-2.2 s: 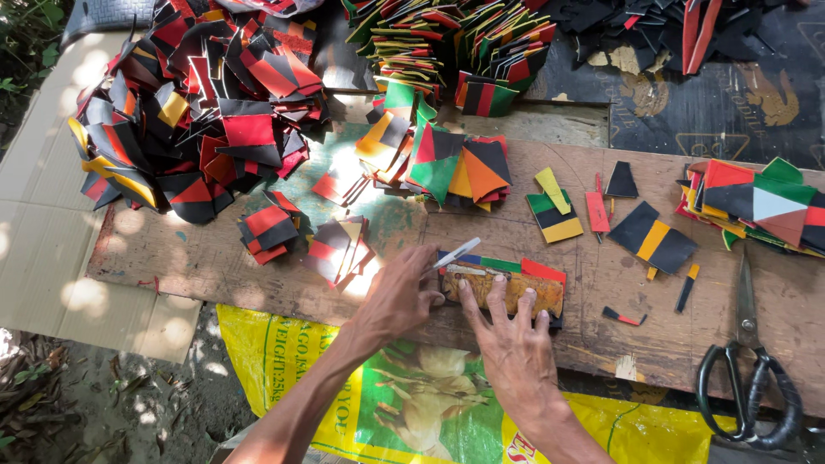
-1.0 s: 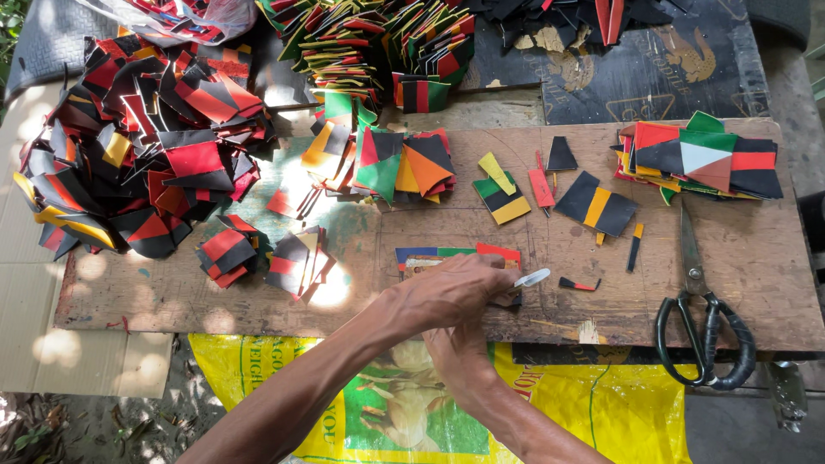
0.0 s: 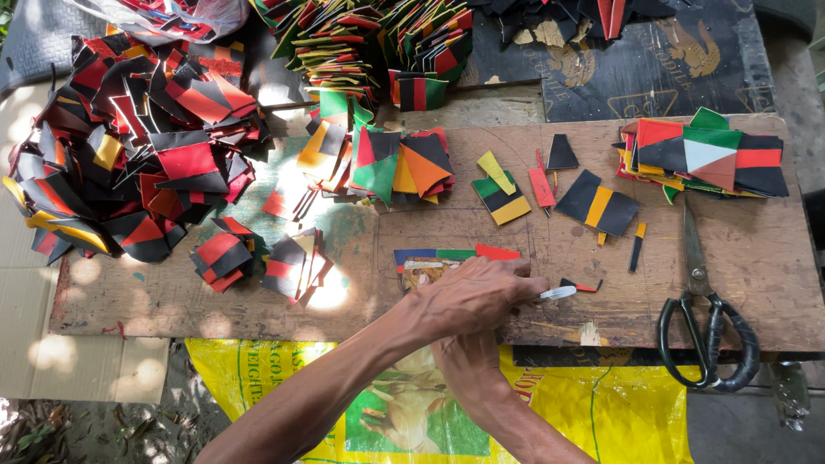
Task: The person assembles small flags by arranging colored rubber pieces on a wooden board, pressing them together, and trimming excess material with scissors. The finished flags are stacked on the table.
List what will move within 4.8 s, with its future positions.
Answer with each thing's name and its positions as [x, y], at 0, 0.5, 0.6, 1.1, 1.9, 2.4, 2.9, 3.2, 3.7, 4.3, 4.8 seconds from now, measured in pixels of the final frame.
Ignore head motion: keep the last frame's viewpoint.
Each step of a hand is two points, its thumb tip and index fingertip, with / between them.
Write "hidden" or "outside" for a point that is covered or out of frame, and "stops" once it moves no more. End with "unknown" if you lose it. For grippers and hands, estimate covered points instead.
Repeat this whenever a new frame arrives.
white ballpoint pen: [548, 295] [547, 289] [545, 288] [548, 290] [542, 233] [533, 239] [463, 227] [452, 226] [438, 235] [416, 236] [355, 247]
left hand: [503, 307]/[544, 292] [508, 306]/[540, 291] [508, 305]/[542, 288] [505, 309]/[541, 290] [535, 243]/[536, 250] [517, 259]/[532, 248] [470, 254]/[473, 246] [464, 254]/[469, 242] [452, 265]/[457, 246] [420, 255]/[426, 245] [381, 252]/[386, 252]
right hand: [439, 326]/[440, 290] [438, 324]/[442, 289] [438, 322]/[444, 288] [437, 318]/[443, 285] [438, 328]/[437, 286] [438, 329]/[432, 285] [443, 323]/[421, 279] [444, 322]/[422, 279] [445, 322]/[422, 281] [446, 329]/[421, 286] [447, 329]/[412, 276]

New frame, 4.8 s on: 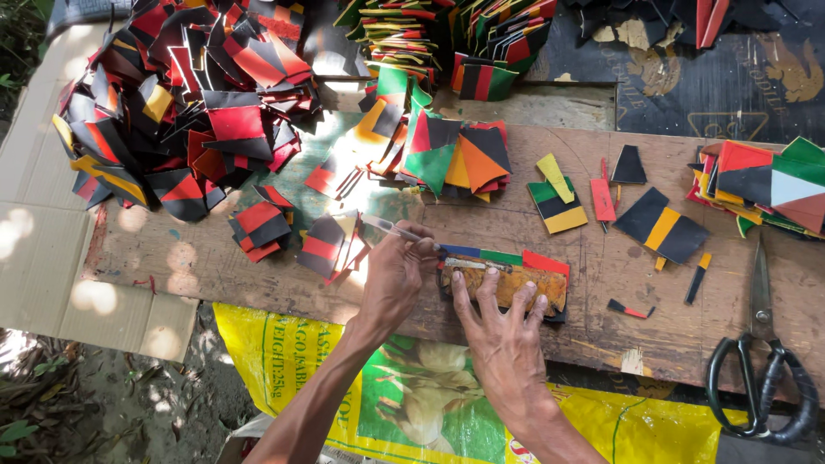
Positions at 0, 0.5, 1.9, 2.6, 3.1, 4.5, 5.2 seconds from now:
white ballpoint pen: [401, 232] [496, 248] [414, 268] [414, 273] [409, 279] [450, 284] [486, 293]
left hand: [428, 241]/[433, 240] [471, 255]/[478, 245] [432, 262]/[435, 248] [429, 274]/[435, 260] [421, 285]/[429, 273] [451, 297]/[454, 286] [471, 310]/[478, 293]
right hand: [486, 328]/[457, 269] [481, 324]/[468, 284] [487, 326]/[456, 268] [485, 327]/[456, 268] [488, 327]/[455, 268] [508, 329]/[472, 283] [525, 318]/[494, 293]

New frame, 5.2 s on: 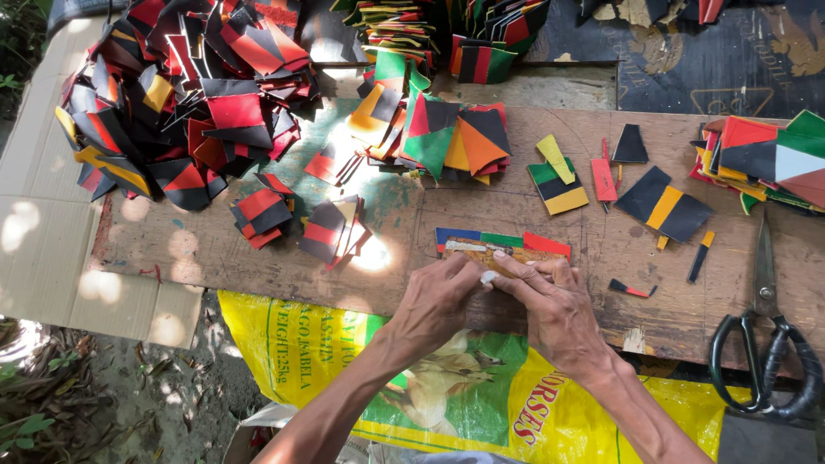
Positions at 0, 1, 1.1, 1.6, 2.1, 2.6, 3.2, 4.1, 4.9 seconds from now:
white ballpoint pen: [487, 277] [469, 262] [484, 270] [501, 263] [536, 294] [534, 298] [384, 240] [388, 236] [385, 228]
worn orange-brown template: [504, 264] [504, 264] [504, 264] [504, 264] [504, 264] [504, 264] [498, 264] [641, 288] [641, 288]
left hand: [473, 295]/[479, 277] [481, 285]/[481, 272] [488, 288]/[492, 274] [519, 290]/[522, 278] [543, 306]/[559, 292] [518, 305]/[540, 289] [389, 270]/[366, 289] [378, 266]/[365, 270] [425, 252]/[417, 215]
right hand: [527, 302]/[495, 278] [544, 285]/[512, 232] [545, 286]/[511, 232] [563, 284]/[512, 232] [538, 286]/[510, 230] [555, 281]/[510, 232] [514, 284]/[490, 232] [706, 317]/[729, 294] [749, 381]/[811, 337]

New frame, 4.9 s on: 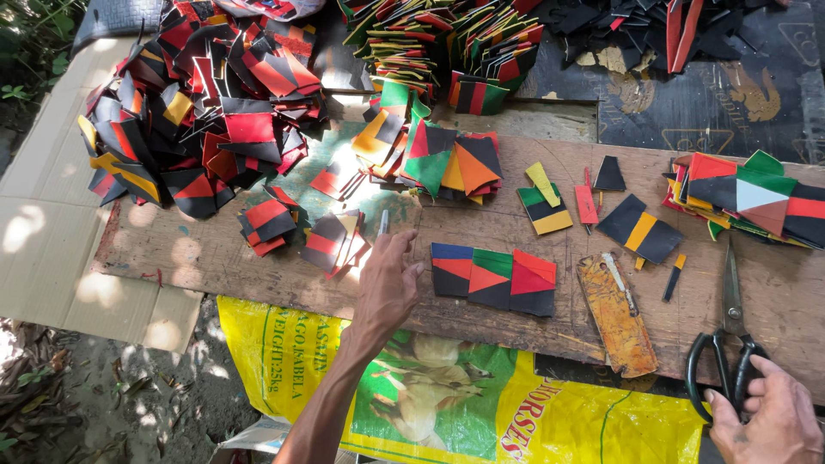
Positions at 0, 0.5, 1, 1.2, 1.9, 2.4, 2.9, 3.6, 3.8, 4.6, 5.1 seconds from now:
large black-handled scissors: [732, 324] [744, 335] [737, 350] [740, 363] [527, 370] [521, 358] [544, 378] [494, 358] [489, 354] [489, 350] [495, 347]
blue, red and black rubber piece: [451, 269] [451, 269] [451, 269] [451, 264] [454, 265] [454, 266] [449, 267] [482, 281] stops
left hand: [419, 266]/[413, 231] [405, 277]/[395, 240] [416, 273]/[399, 239] [442, 278]/[423, 232] [447, 274]/[436, 236] [447, 272]/[437, 237] [443, 260]/[444, 254] [482, 290]/[478, 261] stops
right hand: [713, 402]/[764, 360] [713, 395]/[754, 357] [733, 406]/[778, 386] [726, 409]/[756, 394] [530, 432]/[531, 427] [525, 422]/[529, 419] [543, 406]/[528, 403] [496, 396]/[509, 386] [493, 387]/[505, 380] [493, 381]/[503, 380] [503, 383]/[507, 382]

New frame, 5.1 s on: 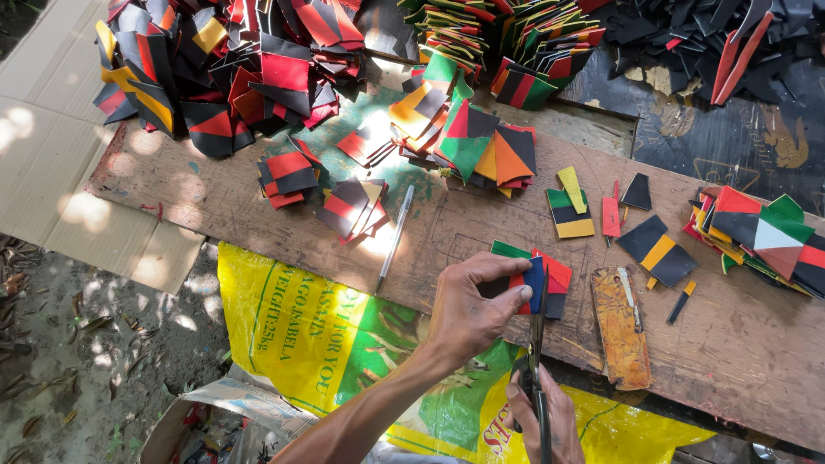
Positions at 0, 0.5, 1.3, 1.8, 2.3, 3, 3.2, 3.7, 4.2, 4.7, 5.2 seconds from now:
large black-handled scissors: [535, 348] [536, 349] [538, 352] [568, 314] [605, 370] [605, 370] [577, 374] [543, 358] [548, 350] stops
blue, red and black rubber piece: [520, 284] [521, 285] [523, 286] [551, 270] [469, 259] stops
green, red and black rubber piece: [508, 251] [508, 251] [508, 251] [508, 251] [508, 251] [528, 264] [518, 266] [532, 271] [538, 278] stops
left hand: [525, 292]/[525, 263] [526, 292]/[526, 263] [530, 292]/[529, 265] [560, 275]/[565, 247] [467, 265]/[464, 241] [516, 272]/[510, 224] [513, 263]/[504, 225] [540, 282]/[538, 253] [544, 287]/[547, 258] stops
right hand: [511, 387]/[513, 387] [516, 386]/[516, 390] [514, 383]/[517, 401] [538, 337]/[539, 362] [572, 396]/[578, 422] [563, 405]/[571, 419] [529, 403]/[540, 413] [506, 405]/[523, 386] [505, 397]/[524, 381] [525, 389]/[526, 388] [531, 388]/[530, 398]

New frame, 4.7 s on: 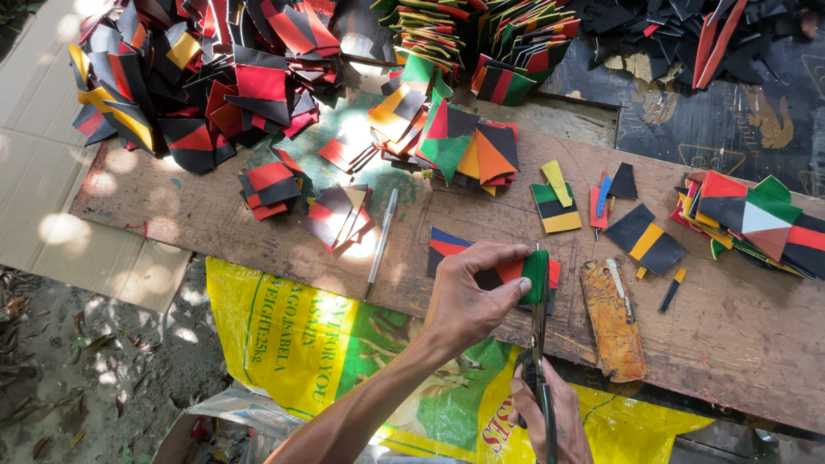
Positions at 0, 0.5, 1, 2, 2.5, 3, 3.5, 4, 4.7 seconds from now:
large black-handled scissors: [539, 338] [539, 341] [545, 345] [606, 359] [621, 363] [634, 325] [619, 312] [559, 346] [554, 336]
green, red and black rubber piece: [513, 275] [513, 276] [525, 272] [499, 275] [494, 259] [494, 259] [494, 259] hidden hidden
red and black rubber piece: [552, 284] [552, 284] [552, 284] [552, 284] [569, 304] [553, 344] [551, 282] [551, 260] [545, 261]
left hand: [525, 284]/[524, 250] [526, 284]/[525, 249] [538, 283]/[539, 247] [485, 263]/[481, 252] [545, 292]/[564, 249] [571, 324]/[582, 288] [558, 298]/[555, 274] [550, 274]/[553, 242] [552, 275]/[554, 242]
right hand: [515, 384]/[516, 382] [521, 382]/[520, 393] [519, 373]/[522, 393] [575, 386]/[576, 404] [584, 387]/[584, 400] [590, 361]/[582, 367] [564, 343]/[561, 345] [519, 399]/[536, 380] [510, 380]/[532, 373]

